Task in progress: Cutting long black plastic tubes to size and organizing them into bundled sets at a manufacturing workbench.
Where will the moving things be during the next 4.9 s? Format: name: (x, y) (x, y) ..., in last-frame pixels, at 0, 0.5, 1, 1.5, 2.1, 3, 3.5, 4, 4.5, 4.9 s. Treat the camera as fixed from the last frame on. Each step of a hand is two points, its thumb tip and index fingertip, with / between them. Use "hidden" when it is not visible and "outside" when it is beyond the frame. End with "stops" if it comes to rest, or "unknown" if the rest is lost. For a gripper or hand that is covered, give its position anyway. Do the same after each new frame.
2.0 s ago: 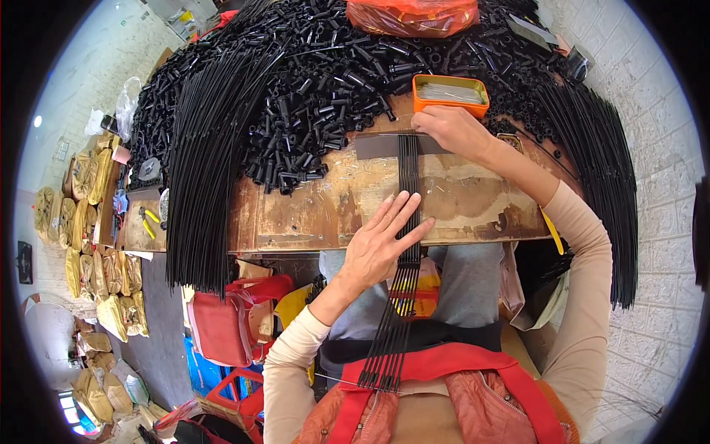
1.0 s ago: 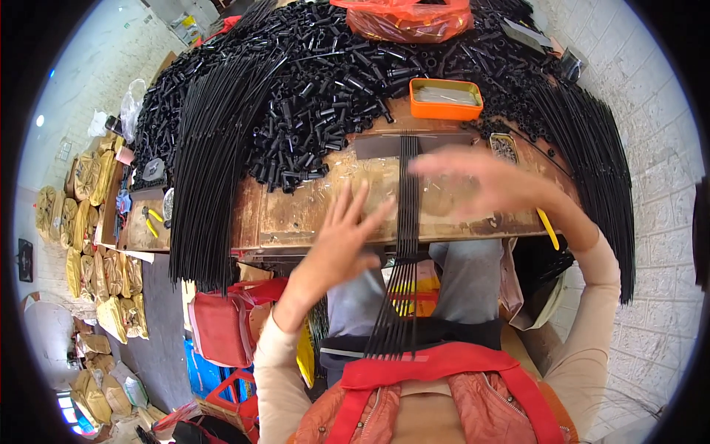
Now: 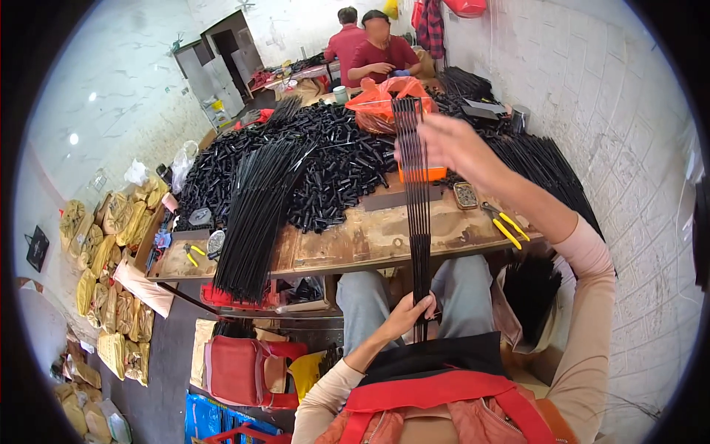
bundle of thin black ribs: (419, 222) (423, 220) (422, 187) (449, 219) (424, 274) (410, 266) (411, 266) (409, 267) (411, 267) (401, 273)
long black plastic sleeve: hidden hidden hidden hidden hidden hidden hidden (336, 207) (338, 211) (373, 209)
left hand: (431, 297)/(431, 309) (431, 292)/(431, 304) (409, 257)/(407, 258) (438, 235)/(431, 205) (428, 344)/(430, 333) (302, 181)/(303, 177) (321, 178)/(322, 170) (340, 209)/(336, 203) (346, 212)/(343, 207) (390, 214)/(393, 217)
right hand: (419, 128)/(404, 132) (435, 101)/(421, 105) (451, 149)/(458, 98) (442, 117)/(435, 146) (415, 293)/(413, 300) (399, 266)/(401, 267) (401, 271)/(402, 272) (399, 269)/(401, 271) (400, 268)/(402, 270) (406, 266)/(393, 272)

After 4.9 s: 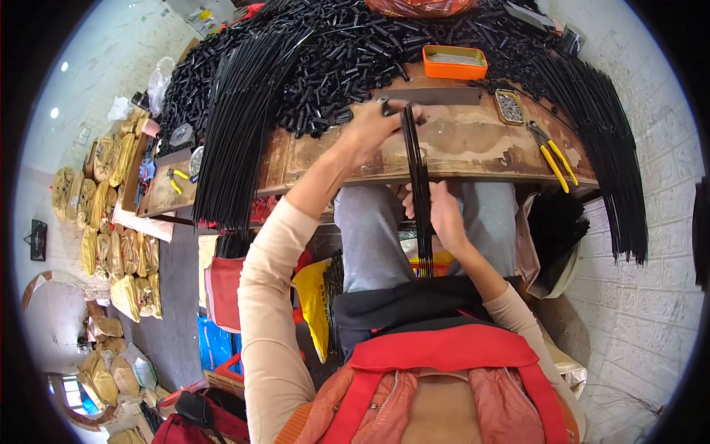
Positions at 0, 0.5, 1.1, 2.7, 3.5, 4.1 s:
bundle of thin black ribs: (420, 194) (439, 293) (436, 294) (436, 301) stops
long black plastic sleeve: (387, 109) (283, 206) (388, 242) (395, 245) (402, 248) (367, 225)
short black plastic cap: hidden hidden (414, 221) (423, 226) (430, 229) (386, 201)
left hand: (412, 117)/(415, 120) (311, 176)/(326, 177) (419, 230)/(426, 221) (428, 234)/(437, 224) (430, 238)/(439, 234) (387, 205)/(398, 196)
right hand: (428, 188)/(410, 191) (415, 237)/(411, 234) (438, 244)/(438, 242) (483, 213)/(469, 202) (435, 253)/(431, 241) (424, 256)/(425, 249)

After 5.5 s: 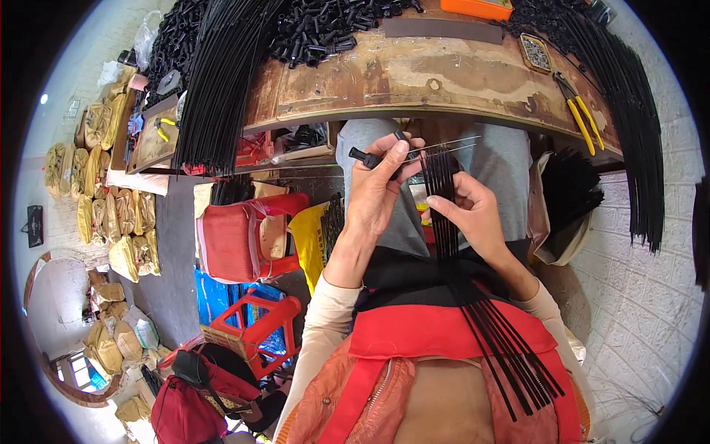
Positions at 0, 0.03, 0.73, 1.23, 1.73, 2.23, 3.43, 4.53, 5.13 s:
long black plastic sleeve: (365, 158) (365, 158) (364, 158) (365, 160) (364, 160) (363, 163) (371, 169) (381, 177) (368, 118)
short black plastic cap: (402, 139) (401, 139) (405, 138) (407, 140) (405, 138) (407, 142) (411, 146) (415, 156) (419, 146)
left hand: (400, 145)/(404, 134) (399, 145)/(403, 134) (398, 146)/(400, 127) (401, 147)/(401, 127) (402, 148)/(406, 135) (402, 152)/(407, 141) (406, 163)/(410, 143) (404, 171)/(420, 162) (414, 111)/(427, 92)
right hand: (432, 201)/(435, 193) (432, 201)/(435, 193) (432, 202)/(435, 193) (433, 201)/(435, 193) (432, 202)/(435, 192) (430, 202)/(434, 196) (433, 196)/(426, 186) (437, 199)/(430, 190) (440, 196)/(428, 175)

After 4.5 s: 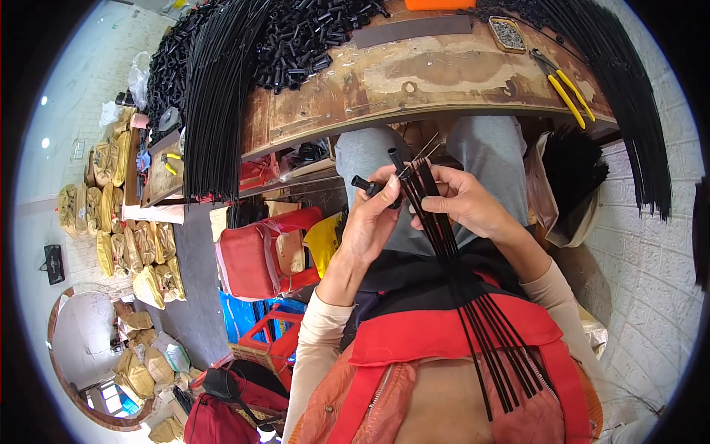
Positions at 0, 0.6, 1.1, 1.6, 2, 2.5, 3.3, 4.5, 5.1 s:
bundle of thin black ribs: (450, 264) (448, 264) (450, 262) (449, 262) (451, 262) (450, 263) (449, 261) (453, 258) (419, 229)
long black plastic sleeve: (367, 186) (341, 136) (390, 118) (391, 120) (398, 117) (396, 116) (385, 128) (382, 139) (361, 128)
short black plastic cap: (397, 161) (399, 151) (403, 150) (406, 149) (410, 146) (408, 144) hidden hidden hidden
left hand: (387, 178)/(404, 166) (378, 122)/(393, 99) (399, 135)/(397, 115) (397, 130)/(395, 115) (405, 132)/(398, 114) (398, 129)/(397, 109) (401, 167)/(367, 116) (393, 175)/(376, 122) (376, 170)/(370, 146)
right hand: (423, 199)/(417, 192) (425, 196)/(413, 177) (425, 194)/(416, 182) (426, 191)/(418, 179) (427, 189)/(418, 175) (428, 186)/(416, 169) (422, 190)/(409, 174) (420, 197)/(402, 181) (403, 183)/(391, 163)

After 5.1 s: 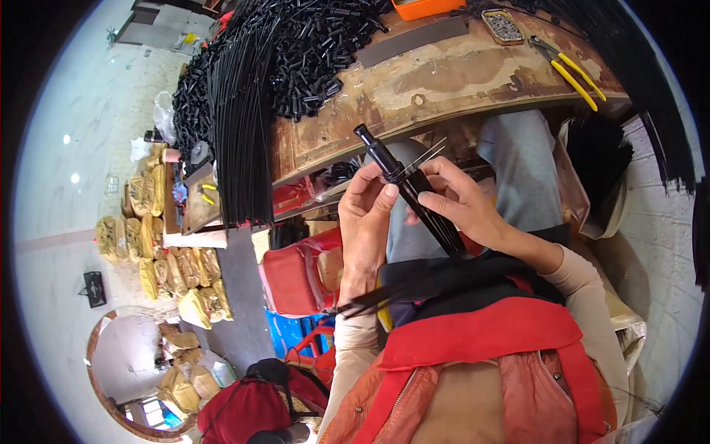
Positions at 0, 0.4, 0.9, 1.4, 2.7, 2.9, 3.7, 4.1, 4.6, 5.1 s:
bundle of thin black ribs: (442, 239) (408, 210) (401, 195) (404, 194) (408, 207) (407, 206) (399, 199) (399, 195) (402, 191) (402, 190)
long black plastic sleeve: (375, 149) (356, 136) (353, 134) (355, 139) (356, 152) (364, 155) (373, 133) (372, 131) stops
left hand: (395, 187)/(387, 165) (376, 171)/(372, 147) (375, 164)/(371, 141) (378, 170)/(373, 145) (383, 194)/(382, 158) (385, 187)/(387, 157) (406, 176)/(389, 165) (402, 173)/(390, 162) stops
right hand: (421, 196)/(409, 178) (409, 184)/(400, 178) (406, 173)/(399, 172) (409, 173)/(401, 174) (412, 194)/(405, 192) (416, 188)/(410, 187) (415, 187)/(412, 181) (416, 182)/(412, 171) (414, 181)/(412, 176) (414, 173)/(411, 165)

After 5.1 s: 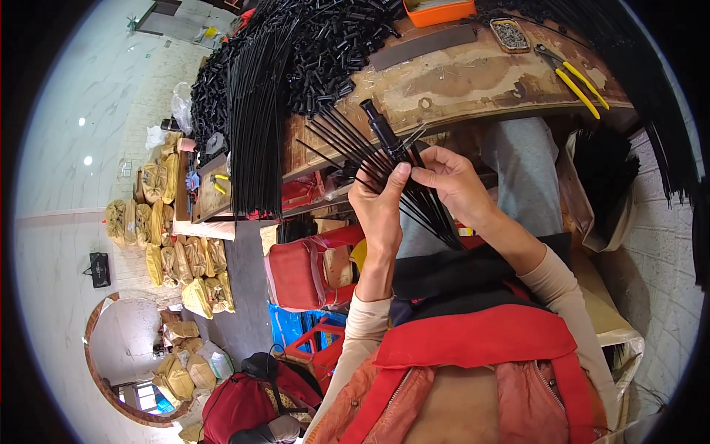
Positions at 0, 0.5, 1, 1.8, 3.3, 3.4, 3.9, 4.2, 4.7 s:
long black plastic sleeve: (379, 124) (380, 124) (380, 119) (373, 131) (375, 134) (374, 132) (375, 140) (380, 138) (383, 136)
left hand: (406, 166)/(396, 155) (405, 163)/(398, 155) (413, 159)/(401, 149) (406, 162)/(397, 155) (414, 166)/(409, 157) (415, 166)/(410, 156) (416, 170)/(413, 162) stops
right hand: (416, 172)/(414, 164) (418, 176)/(418, 170) (421, 172)/(417, 166) (416, 174)/(412, 165) (418, 179)/(419, 177) (418, 178)/(418, 175) (417, 184)/(421, 177) stops

